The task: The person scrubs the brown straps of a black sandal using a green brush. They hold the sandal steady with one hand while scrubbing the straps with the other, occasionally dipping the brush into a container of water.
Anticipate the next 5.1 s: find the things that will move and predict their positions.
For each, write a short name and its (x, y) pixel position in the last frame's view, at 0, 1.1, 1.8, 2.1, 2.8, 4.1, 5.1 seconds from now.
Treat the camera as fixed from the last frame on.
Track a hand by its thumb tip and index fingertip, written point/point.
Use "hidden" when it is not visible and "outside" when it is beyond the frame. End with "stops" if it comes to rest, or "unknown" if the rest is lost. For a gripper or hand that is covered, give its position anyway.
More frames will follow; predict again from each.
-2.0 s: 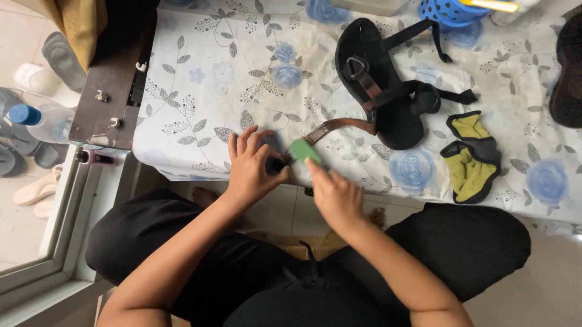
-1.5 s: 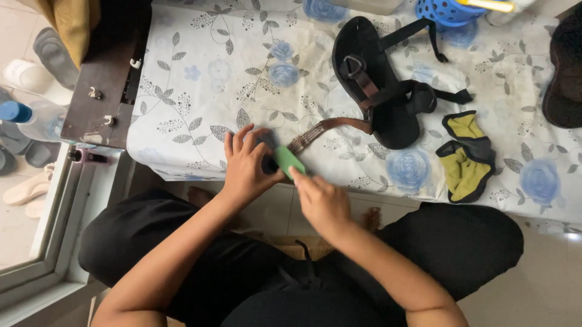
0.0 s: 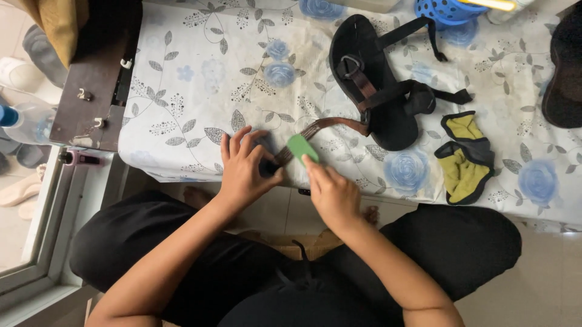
green scrub brush: (303, 150) (290, 172) (295, 162) (290, 168) (299, 157) (286, 164) (289, 166)
right hand: (311, 172)/(303, 160) (301, 196)/(294, 185) (305, 186)/(296, 171) (300, 192)/(293, 178) (308, 177)/(301, 163) (297, 188)/(289, 173) (299, 188)/(291, 174)

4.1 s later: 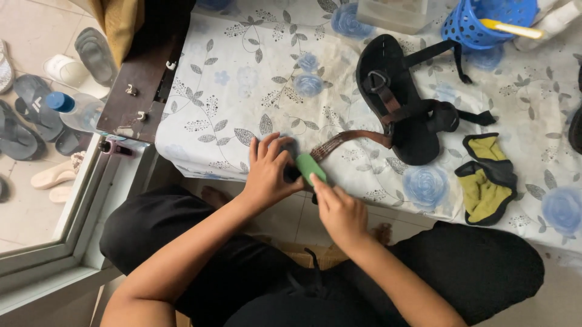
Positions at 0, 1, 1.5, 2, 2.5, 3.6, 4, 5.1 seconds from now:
green scrub brush: (310, 169) (313, 170) (313, 174) (337, 147) (308, 173) (307, 174) (308, 175) (334, 147)
right hand: (318, 192)/(311, 177) (320, 192)/(313, 179) (323, 196)/(316, 182) (343, 170)/(337, 155) (315, 197)/(310, 184) (314, 198)/(309, 184) (318, 198)/(309, 183) (342, 169)/(334, 154)

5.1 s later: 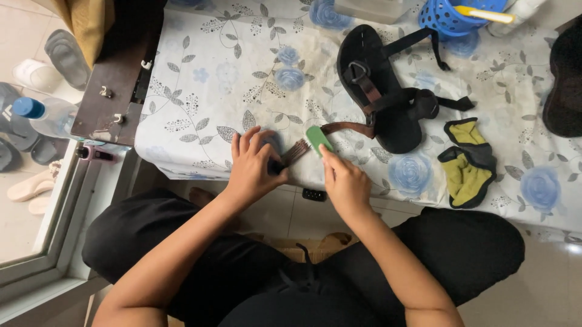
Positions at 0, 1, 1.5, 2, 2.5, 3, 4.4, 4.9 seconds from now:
green scrub brush: (318, 140) (302, 157) (333, 132) (314, 150) (309, 153) (334, 131) (309, 144) (332, 128)
right hand: (328, 162)/(319, 147) (314, 177)/(304, 164) (339, 156)/(336, 138) (322, 171)/(312, 158) (319, 174)/(311, 160) (340, 153)/(337, 138) (320, 165)/(313, 150) (337, 149)/(334, 133)

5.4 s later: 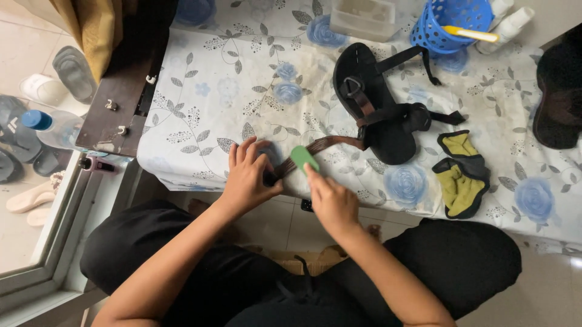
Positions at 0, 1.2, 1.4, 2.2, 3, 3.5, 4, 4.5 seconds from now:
green scrub brush: (304, 160) (382, 18) (362, 6) (373, 6) (307, 133) (280, 167) (313, 146) (275, 171)
left hand: (279, 185)/(268, 174) (278, 174)/(267, 164) (276, 173)/(265, 160) (282, 160)/(270, 140) (272, 169)/(262, 157) (270, 174)/(258, 165) stops
right hand: (310, 183)/(302, 167) (388, 42)/(389, 22) (379, 16)/(368, 6) (384, 17)/(379, 14) (317, 157)/(311, 139) (291, 189)/(285, 178) (317, 167)/(314, 155) (284, 194)/(278, 182)

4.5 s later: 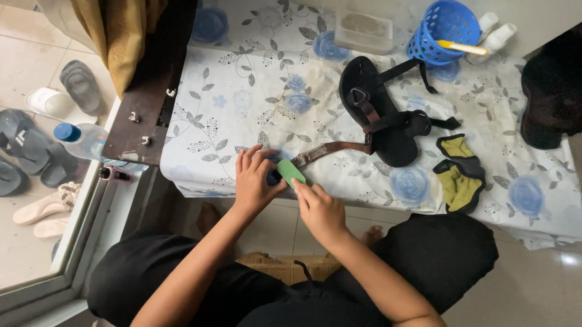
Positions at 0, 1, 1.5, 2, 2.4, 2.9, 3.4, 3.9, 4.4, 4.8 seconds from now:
green scrub brush: (290, 173) (294, 173) (331, 153) (312, 162) (300, 170) (311, 164) (330, 152) (305, 168) (309, 166) (319, 159)
right hand: (299, 194)/(293, 183) (303, 193)/(298, 182) (334, 174)/(330, 162) (317, 184)/(312, 173) (308, 193)/(300, 181) (317, 184)/(311, 173) (334, 173)/(330, 159) (312, 189)/(305, 178) (314, 187)/(308, 176) (326, 180)/(319, 170)

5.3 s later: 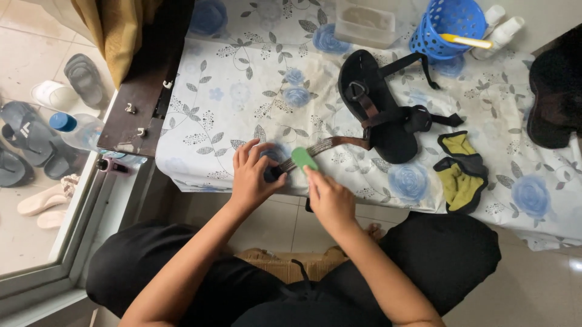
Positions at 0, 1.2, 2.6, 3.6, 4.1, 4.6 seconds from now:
green scrub brush: (304, 160) (296, 167) (337, 147) (313, 161) (334, 145) (305, 164)
right hand: (310, 182)/(303, 170) (304, 189)/(297, 176) (341, 168)/(338, 156) (318, 182)/(312, 170) (337, 169)/(332, 153) (311, 186)/(304, 172)

